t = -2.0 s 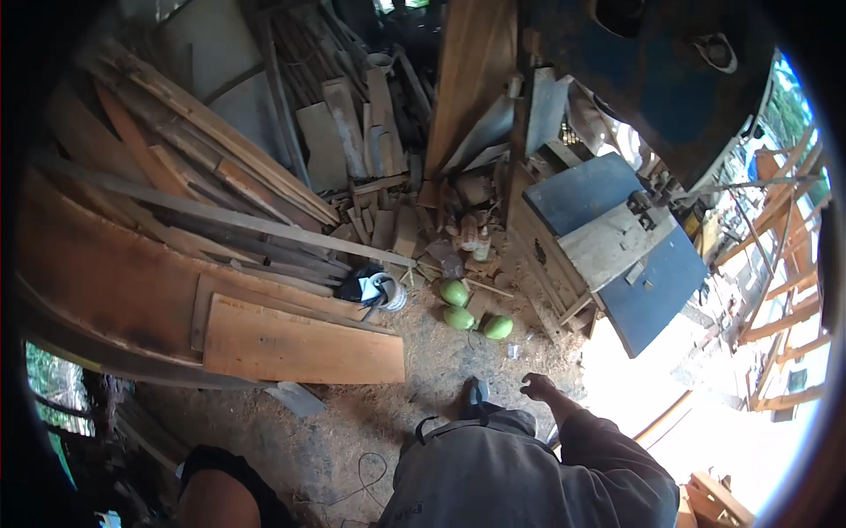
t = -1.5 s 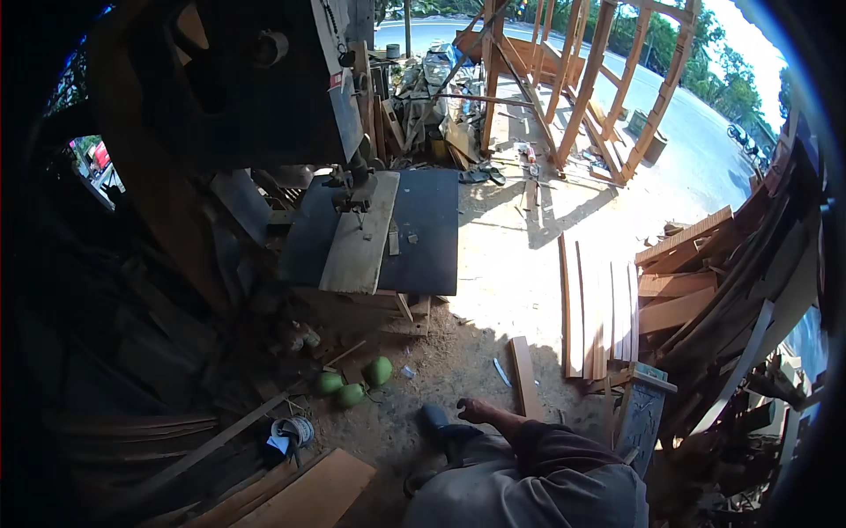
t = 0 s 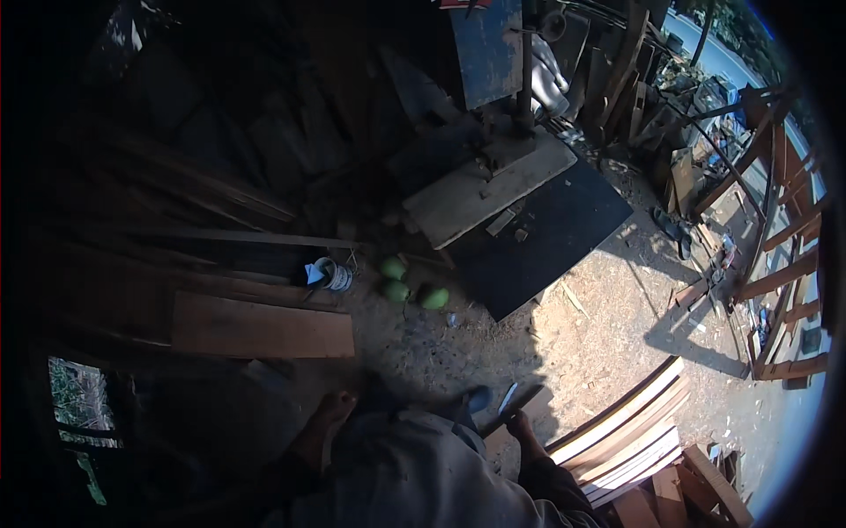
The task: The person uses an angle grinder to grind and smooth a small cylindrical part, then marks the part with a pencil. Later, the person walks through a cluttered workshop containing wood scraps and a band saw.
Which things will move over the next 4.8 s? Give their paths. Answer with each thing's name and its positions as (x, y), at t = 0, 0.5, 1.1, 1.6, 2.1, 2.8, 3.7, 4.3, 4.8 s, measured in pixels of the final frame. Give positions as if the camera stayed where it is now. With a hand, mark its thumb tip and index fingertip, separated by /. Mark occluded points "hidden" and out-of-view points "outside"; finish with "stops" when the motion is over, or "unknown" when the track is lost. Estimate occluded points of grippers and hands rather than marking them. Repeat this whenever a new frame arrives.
black plastic bag: (299, 274) (299, 274) (299, 274) (299, 274) (299, 274) (299, 274) (305, 284) (338, 331) (348, 296)
left hand: (356, 401)/(350, 400) (352, 412)/(351, 415) (286, 394)/(290, 395) (324, 398)/(325, 405) (330, 357)/(333, 368) (340, 361)/(336, 369) (337, 358)/(331, 365) (338, 336)/(343, 334) (343, 298)/(339, 295)
right hand: (503, 418)/(506, 417) (469, 396)/(475, 387) (391, 316)/(399, 309) (357, 279)/(365, 278) (398, 301)/(404, 303) (331, 285)/(328, 283) (309, 282)/(305, 275) (332, 318)/(338, 310) (343, 292)/(343, 289)

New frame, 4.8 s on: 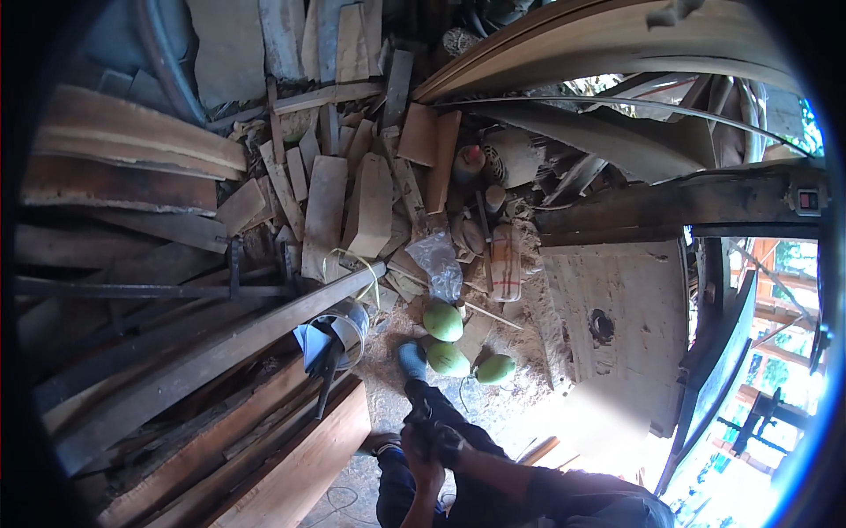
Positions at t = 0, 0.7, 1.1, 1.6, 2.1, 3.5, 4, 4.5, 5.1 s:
black plastic bag: (435, 440) (433, 302) (389, 328) (407, 423) (401, 466) hidden hidden hidden hidden
clear plastic bag: (436, 264) (436, 264) (397, 290) hidden hidden hidden hidden hidden hidden
left hand: (431, 447)/(409, 430) (413, 437)/(399, 421) (396, 422)/(374, 407) (408, 427)/(403, 419) (417, 494)/(411, 465) (456, 501)/(455, 499) (363, 521)/(363, 510) (333, 501)/(331, 489) (337, 486)/(334, 477)
right hand: (428, 438)/(422, 426) (438, 304)/(442, 270) (391, 330)/(397, 323) (410, 429)/(405, 411) (376, 457)/(369, 454) (472, 503)/(473, 498) outside (433, 527)/(434, 523) (448, 501)/(451, 490)

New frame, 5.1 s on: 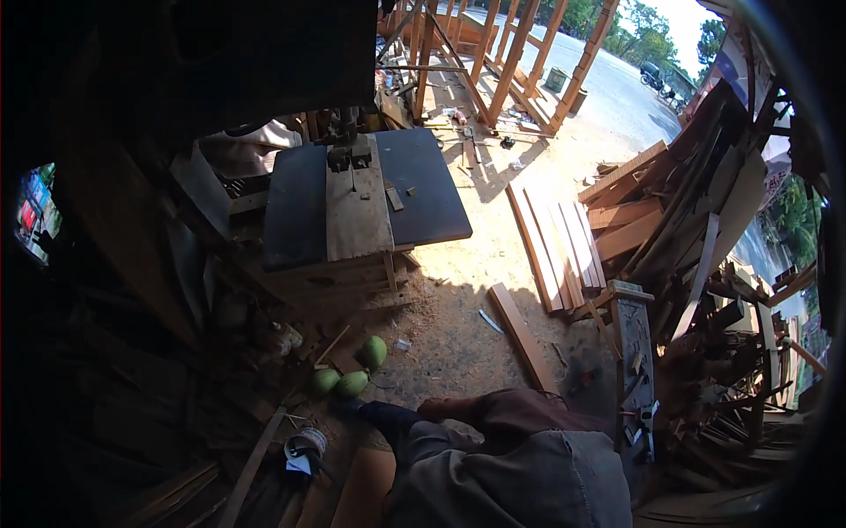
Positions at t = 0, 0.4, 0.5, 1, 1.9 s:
left hand: (360, 493)/(363, 492) (355, 506)/(362, 505) (363, 513)/(370, 510) (437, 488)/(440, 490) (494, 471)/(493, 471)
right hand: (425, 425)/(423, 419) (390, 426)/(386, 421) (395, 422)/(394, 417) (372, 389)/(370, 385) (376, 409)/(371, 408)

